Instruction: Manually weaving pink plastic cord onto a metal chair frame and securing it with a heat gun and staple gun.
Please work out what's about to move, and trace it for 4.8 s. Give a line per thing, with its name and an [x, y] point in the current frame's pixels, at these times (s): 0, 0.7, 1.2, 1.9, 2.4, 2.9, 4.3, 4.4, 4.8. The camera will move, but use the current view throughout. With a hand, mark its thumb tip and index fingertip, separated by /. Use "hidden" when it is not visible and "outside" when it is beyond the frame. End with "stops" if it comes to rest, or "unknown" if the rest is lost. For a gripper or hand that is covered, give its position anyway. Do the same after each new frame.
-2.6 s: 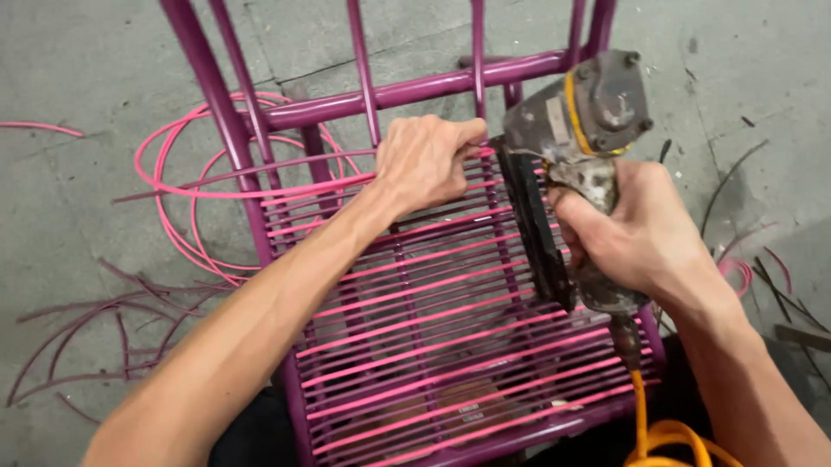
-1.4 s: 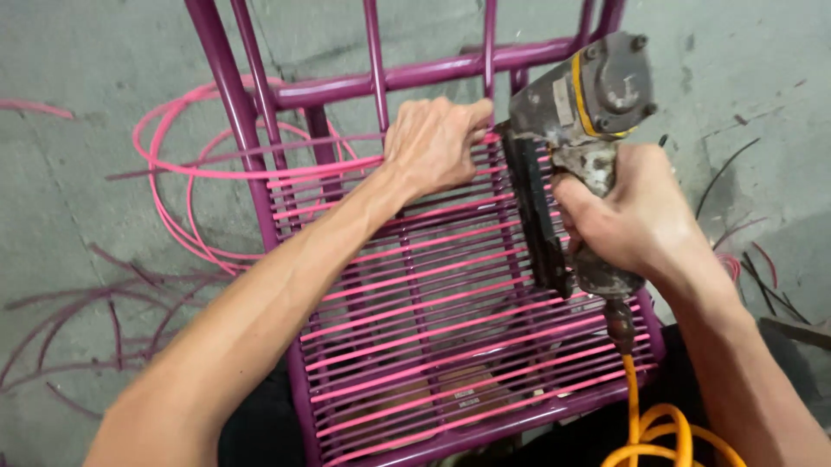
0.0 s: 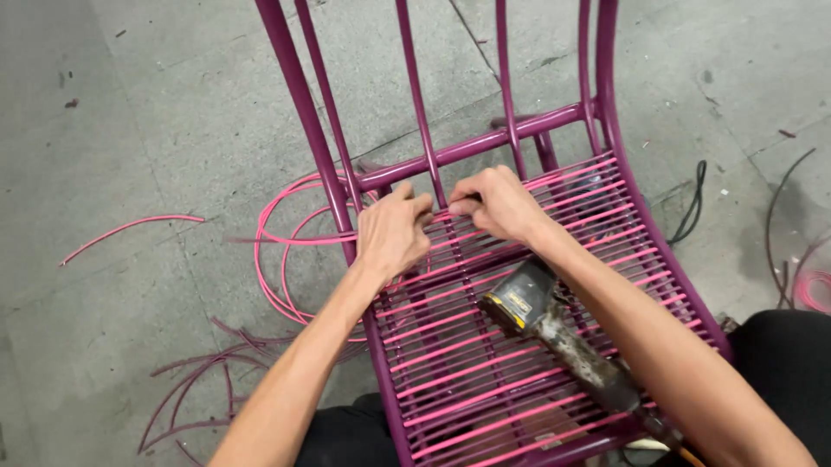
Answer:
grey pneumatic staple gun: [561, 335] [561, 335] [561, 335] [576, 297] [509, 221] [499, 209] [503, 204] [499, 208] [493, 204]
right hand: [457, 206]/[453, 201] [453, 198]/[453, 194] [471, 205]/[461, 198] [533, 333]/[546, 251] [466, 235]/[469, 237] [442, 225]/[452, 241] [446, 228]/[460, 249] [437, 231]/[444, 241] [450, 232]/[459, 224]

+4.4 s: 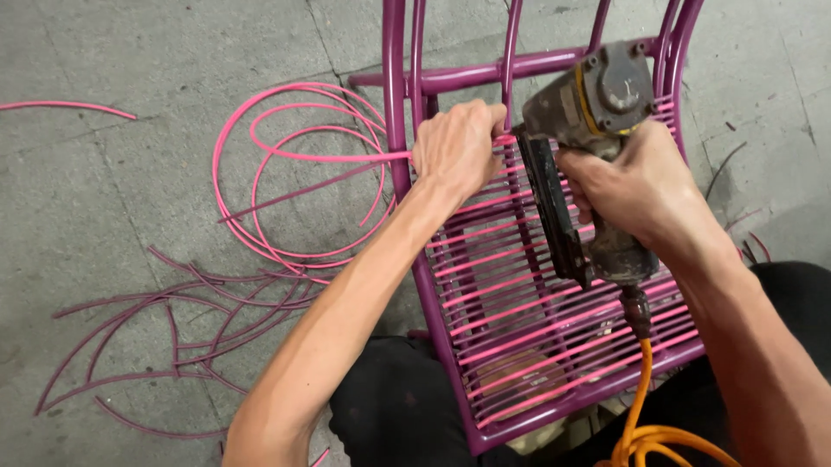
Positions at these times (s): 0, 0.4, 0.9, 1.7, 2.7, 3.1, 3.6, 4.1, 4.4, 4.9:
grey pneumatic staple gun: [591, 149] [578, 152] [676, 232] [720, 261] stops
blue and orange cutting pliers: hidden hidden hidden hidden hidden hidden [651, 195] [601, 187] [578, 190] [580, 187]
long pink plastic cord: [335, 158] [338, 165] [345, 158] [366, 143] [384, 91] [375, 118] [357, 139] [350, 142] [352, 146] [361, 150]
left hand: [482, 157]/[489, 136] [479, 155]/[487, 139] [476, 144]/[489, 132] [472, 136]/[498, 130] [490, 108]/[480, 113] [479, 129]/[487, 122] [483, 131]/[474, 134] stops
right hand: [562, 156]/[561, 169] [557, 163]/[562, 157] [636, 267]/[630, 224] [695, 174]/[677, 164] [601, 214]/[594, 215] [643, 218]/[634, 226] [620, 171]/[565, 210] [555, 169]/[505, 198] [541, 176]/[504, 191] [540, 172]/[499, 182]

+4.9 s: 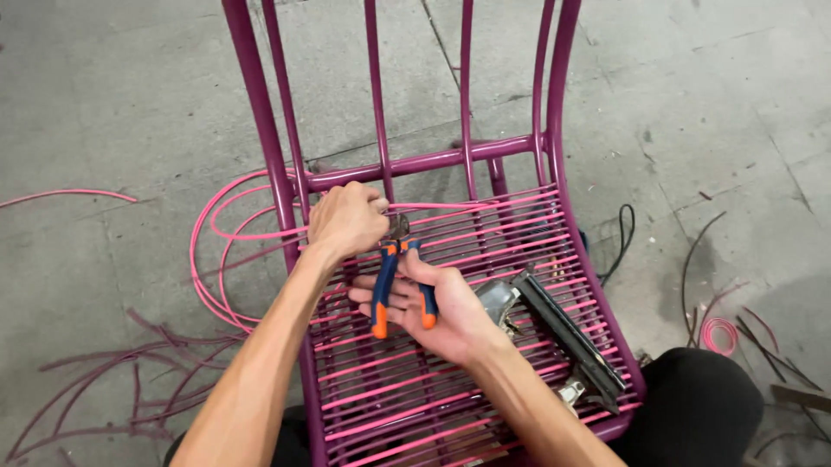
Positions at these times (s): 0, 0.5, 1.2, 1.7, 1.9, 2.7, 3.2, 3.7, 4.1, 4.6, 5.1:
grey pneumatic staple gun: [548, 340] [548, 340] [548, 340] [548, 340] [548, 340] [521, 323] [536, 308] [500, 234] [477, 253] [475, 228] [403, 218]
blue and orange cutting pliers: [400, 270] [399, 268] [393, 273] [443, 374] [441, 371] [452, 384] stops
long pink plastic cord: [266, 236] [263, 245] [271, 226] [262, 233] [259, 238] [250, 244] [251, 246] [251, 229] [250, 240] [251, 250] [249, 254]
left hand: [383, 205]/[382, 206] [387, 206]/[385, 216] [402, 205]/[399, 203] [392, 219]/[398, 209] [378, 218]/[388, 213] [364, 246]/[387, 219] [354, 254]/[386, 221] [362, 242]/[387, 219] [372, 226]/[387, 214] [364, 250]/[383, 224] [368, 247]/[386, 224]
right hand: [414, 248]/[382, 258] [403, 250]/[374, 257] [414, 308]/[421, 274] [434, 407]/[447, 334] [444, 413]/[454, 352] [521, 416]/[532, 344] [556, 374]/[590, 323] [521, 299]/[542, 290] [503, 321]/[519, 310] [497, 293]/[507, 292] [439, 257]/[442, 263]

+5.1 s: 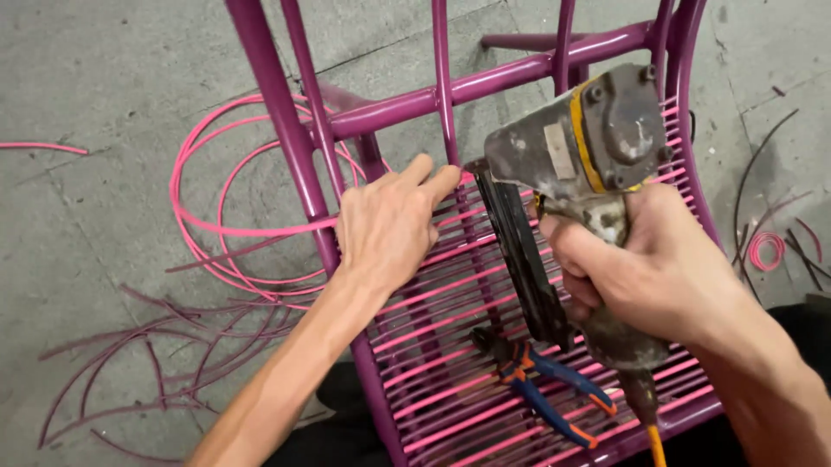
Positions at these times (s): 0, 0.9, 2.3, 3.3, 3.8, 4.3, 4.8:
grey pneumatic staple gun: [587, 201] [544, 215] [595, 247] [659, 280] [660, 267] [652, 257] [662, 294]
long pink plastic cord: [266, 232] [262, 231] [254, 235] [210, 267] [205, 260] [199, 252] [218, 265]
left hand: [424, 211]/[451, 179] [417, 202]/[439, 172] [406, 204]/[425, 182] [359, 218]/[374, 205] [345, 220]/[363, 206] [342, 234]/[360, 208] [330, 232]/[351, 207]
right hand: [553, 232]/[559, 242] [513, 224]/[525, 243] [550, 266]/[566, 277] [593, 313]/[673, 241] [602, 300]/[678, 233] [605, 297]/[681, 230] [734, 170]/[732, 169]

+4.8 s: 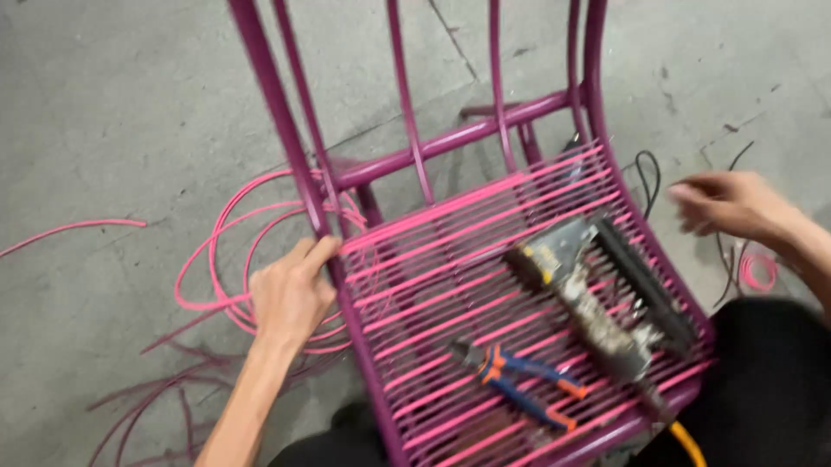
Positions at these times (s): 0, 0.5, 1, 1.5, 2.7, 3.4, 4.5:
teal and black heat gun: [569, 166] [569, 166] [694, 126] [526, 318] [455, 304] [472, 300] [463, 304]
long pink plastic cord: [227, 301] [235, 306] [249, 323] [248, 322] [243, 305] [237, 306] [237, 304]
left hand: [320, 269]/[336, 247] [323, 288]/[340, 266] [344, 277]/[350, 264] [348, 277]/[356, 266] [337, 261]/[333, 252] [338, 260]/[338, 251] [326, 256]/[326, 248]
right hand: [676, 193]/[678, 192] [584, 227]/[574, 217] [701, 133]/[675, 132] [573, 308]/[526, 327] [497, 299]/[467, 331] [511, 291]/[470, 324] [514, 299]/[461, 333]

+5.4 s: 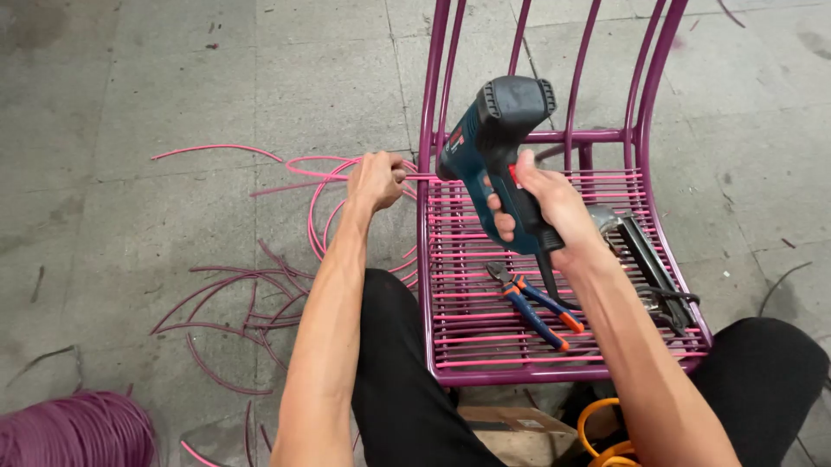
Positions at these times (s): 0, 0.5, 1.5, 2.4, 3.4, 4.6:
teal and black heat gun: [501, 149] [501, 146] [541, 136] [727, 192] hidden hidden
left hand: [399, 175]/[400, 174] [391, 173]/[395, 171] [391, 169]/[393, 168] [384, 165]/[381, 169] [404, 167]/[403, 160] [414, 168]/[425, 164]
right hand: [529, 148]/[493, 182] [527, 147]/[492, 179] [554, 139]/[532, 174] [727, 228]/[734, 219] [474, 174]/[465, 157] [455, 182]/[440, 165]

